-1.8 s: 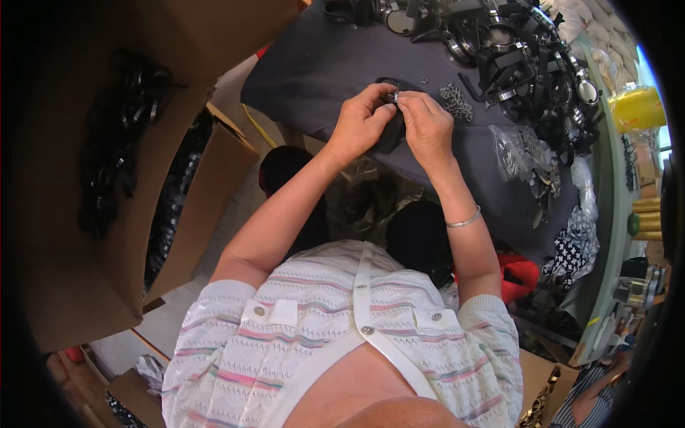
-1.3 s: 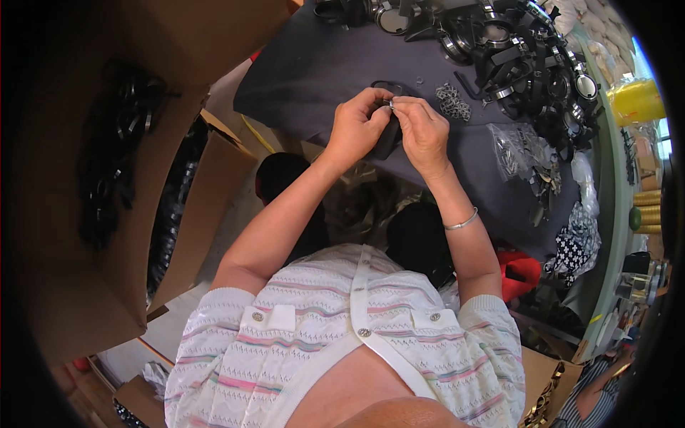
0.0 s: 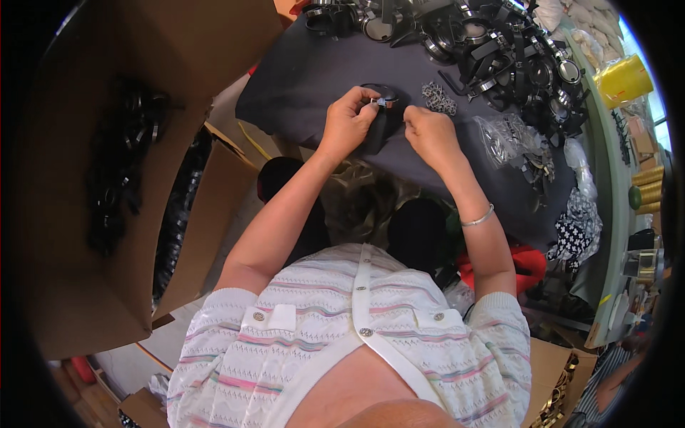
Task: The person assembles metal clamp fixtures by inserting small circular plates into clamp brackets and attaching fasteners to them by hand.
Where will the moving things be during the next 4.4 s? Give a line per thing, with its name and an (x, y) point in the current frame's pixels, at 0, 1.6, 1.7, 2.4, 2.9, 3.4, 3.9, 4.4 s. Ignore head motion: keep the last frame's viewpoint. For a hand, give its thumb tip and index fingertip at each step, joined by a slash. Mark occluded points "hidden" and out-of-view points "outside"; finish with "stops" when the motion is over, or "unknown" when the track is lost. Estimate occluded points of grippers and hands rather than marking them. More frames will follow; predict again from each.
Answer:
right hand: (412, 122)/(411, 122) (391, 110)/(394, 107) (398, 113)/(401, 110) (491, 156)/(491, 156) (470, 143)/(469, 140) (390, 108)/(391, 104) (390, 104)/(394, 94) (392, 110)/(397, 99)

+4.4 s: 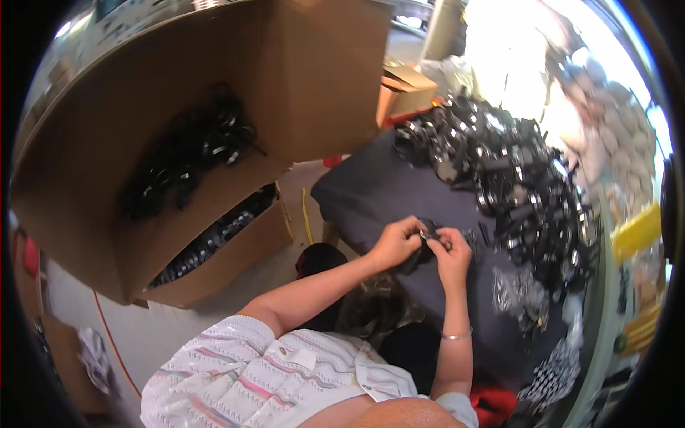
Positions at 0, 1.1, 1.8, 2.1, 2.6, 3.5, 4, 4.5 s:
black clamp bracket with metal ring: (422, 240) (428, 234) (419, 229) (408, 232) (409, 227) (566, 177) hidden hidden
left hand: (419, 236)/(422, 232) (418, 230)/(416, 226) (411, 223)/(406, 226) (404, 238)/(401, 227) (402, 232)/(400, 222) (566, 189)/(560, 168) (253, 177)/(252, 168) (188, 178)/(180, 174)
right hand: (432, 240)/(439, 233) (463, 251)/(459, 244) (425, 235)/(429, 227) (418, 233)/(421, 225) (416, 231)/(422, 226) (463, 283)/(470, 282) (479, 275)/(482, 271) (480, 278)/(481, 278)

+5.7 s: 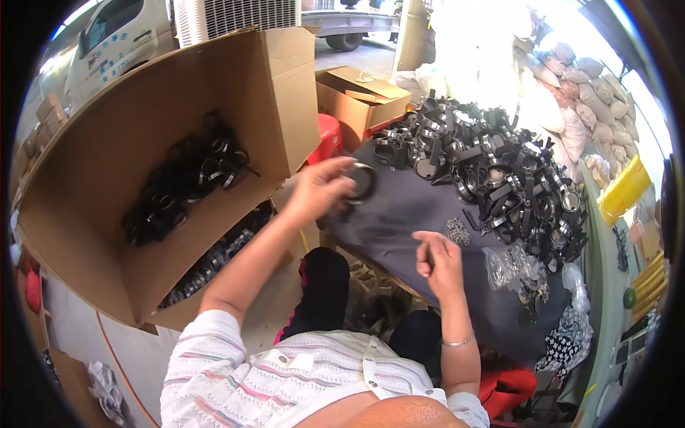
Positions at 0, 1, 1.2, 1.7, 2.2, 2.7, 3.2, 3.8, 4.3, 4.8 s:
black clamp bracket with metal ring: (356, 185) (410, 220) (408, 227) (402, 234) (409, 230) (411, 226) (407, 234) (407, 220) (404, 214) (397, 214)
left hand: (346, 181)/(351, 163) (403, 205)/(402, 201) (399, 212)/(400, 207) (399, 217)/(396, 215) (421, 188)/(431, 156) (261, 356)/(241, 301) (322, 364)/(288, 354) (475, 266)/(503, 232) (398, 217)/(398, 201) (389, 214)/(391, 202)
right hand: (434, 237)/(420, 238) (404, 251)/(411, 247) (394, 256)/(407, 253) (384, 265)/(390, 263) (412, 256)/(411, 252) (413, 255)/(413, 252) (411, 265)/(413, 259) (410, 248)/(410, 246) (402, 245)/(403, 239) (393, 240)/(393, 241)

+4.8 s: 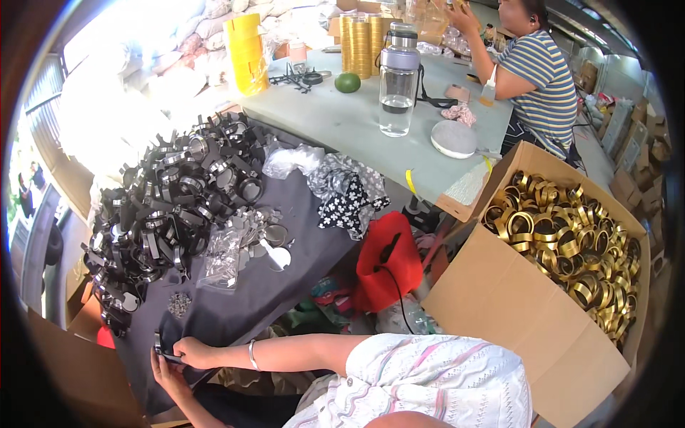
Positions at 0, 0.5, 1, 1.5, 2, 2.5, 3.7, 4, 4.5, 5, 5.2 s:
small circular metal plate: (280, 257) (280, 257) (280, 257) (280, 247) (269, 245) (220, 307) stops
left hand: (160, 354)/(155, 343) (166, 347)/(157, 337) (169, 349)/(158, 339) (174, 349)/(161, 339) (176, 353)/(163, 343) (178, 351)/(165, 341) (172, 357)/(161, 344) stops
right hand: (181, 360)/(182, 359) (186, 349)/(185, 350) (251, 286)/(251, 285) (271, 235)/(279, 232) (262, 237)/(264, 234) (237, 324)/(236, 322) (230, 331)/(229, 324) stops

